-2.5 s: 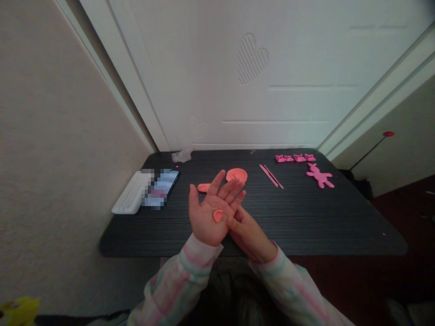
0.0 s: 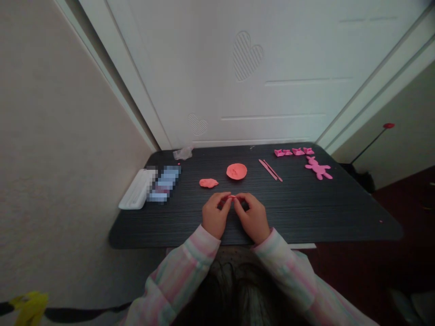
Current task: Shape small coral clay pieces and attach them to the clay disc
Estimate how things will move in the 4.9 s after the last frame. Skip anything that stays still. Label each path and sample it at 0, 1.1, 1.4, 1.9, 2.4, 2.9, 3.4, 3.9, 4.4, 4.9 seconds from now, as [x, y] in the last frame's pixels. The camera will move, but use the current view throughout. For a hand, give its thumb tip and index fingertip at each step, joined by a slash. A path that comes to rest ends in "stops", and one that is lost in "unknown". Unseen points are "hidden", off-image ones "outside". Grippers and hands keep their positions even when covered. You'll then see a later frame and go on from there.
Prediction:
left hand: [232, 200]/[232, 195] [234, 200]/[236, 204] [232, 199]/[232, 198] [232, 200]/[232, 196] [232, 201]/[232, 196] [231, 200]/[233, 199] [233, 201]/[233, 202] [233, 201]/[235, 200] [232, 200]/[233, 199] [231, 199]/[231, 197]

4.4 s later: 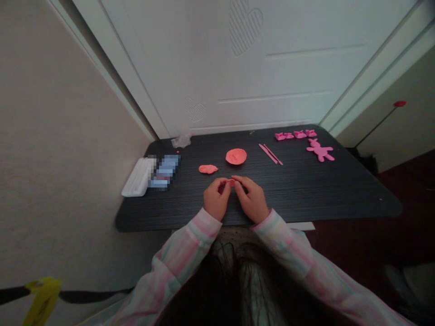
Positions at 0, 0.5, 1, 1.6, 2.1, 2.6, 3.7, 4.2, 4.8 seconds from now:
small coral clay piece: [232, 183] [231, 181] [233, 182] [232, 183] [223, 193] [226, 191] [226, 192] [229, 192] [224, 193]
left hand: [230, 183]/[231, 183] [230, 182]/[229, 181] [231, 184]/[230, 183] [231, 183]/[232, 182] [208, 171]/[229, 170] [209, 172]/[230, 169] [209, 173]/[229, 172] [211, 172]/[238, 176] [213, 172]/[232, 172]
right hand: [236, 184]/[229, 179] [234, 184]/[231, 182] [235, 184]/[232, 183] [234, 184]/[232, 186] [225, 191]/[227, 194] [226, 190]/[230, 181] [224, 194]/[224, 187] [226, 197]/[223, 194] [227, 192]/[226, 184]

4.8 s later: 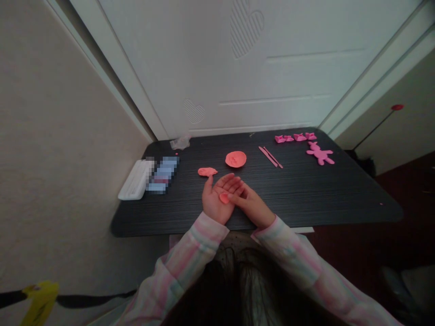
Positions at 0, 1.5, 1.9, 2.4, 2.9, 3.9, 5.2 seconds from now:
small coral clay piece: [224, 197] [229, 189] [228, 191] [229, 191] stops
left hand: [212, 175]/[232, 176] [227, 196]/[230, 187] [226, 195]/[229, 192] [228, 196]/[225, 187] [228, 195]/[225, 188] [230, 195]/[232, 190] [229, 196]/[230, 195]
right hand: [227, 196]/[226, 188] [232, 193]/[229, 193] [232, 196]/[229, 193] [231, 195]/[233, 191] [233, 194]/[235, 190] [233, 195]/[230, 193] [233, 194]/[231, 195]

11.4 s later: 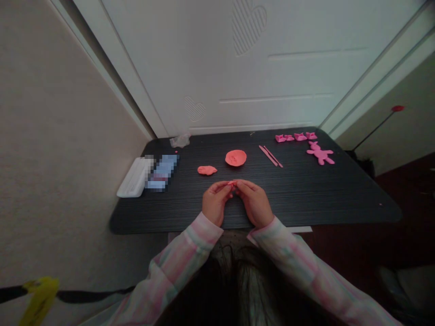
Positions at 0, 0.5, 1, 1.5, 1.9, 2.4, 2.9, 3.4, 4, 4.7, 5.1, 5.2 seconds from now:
small coral clay piece: [232, 183] [233, 182] [232, 182] [234, 186] [230, 188] [229, 191] [229, 191] stops
right hand: [237, 183]/[232, 183] [237, 183]/[234, 184] [235, 185]/[233, 182] [237, 186]/[233, 187] [235, 189]/[230, 187] [232, 193]/[228, 188] [232, 192]/[228, 190] [232, 192]/[229, 187] [231, 191]/[230, 188] [230, 191]/[229, 191] [234, 190]/[231, 187] [234, 190]/[231, 188]

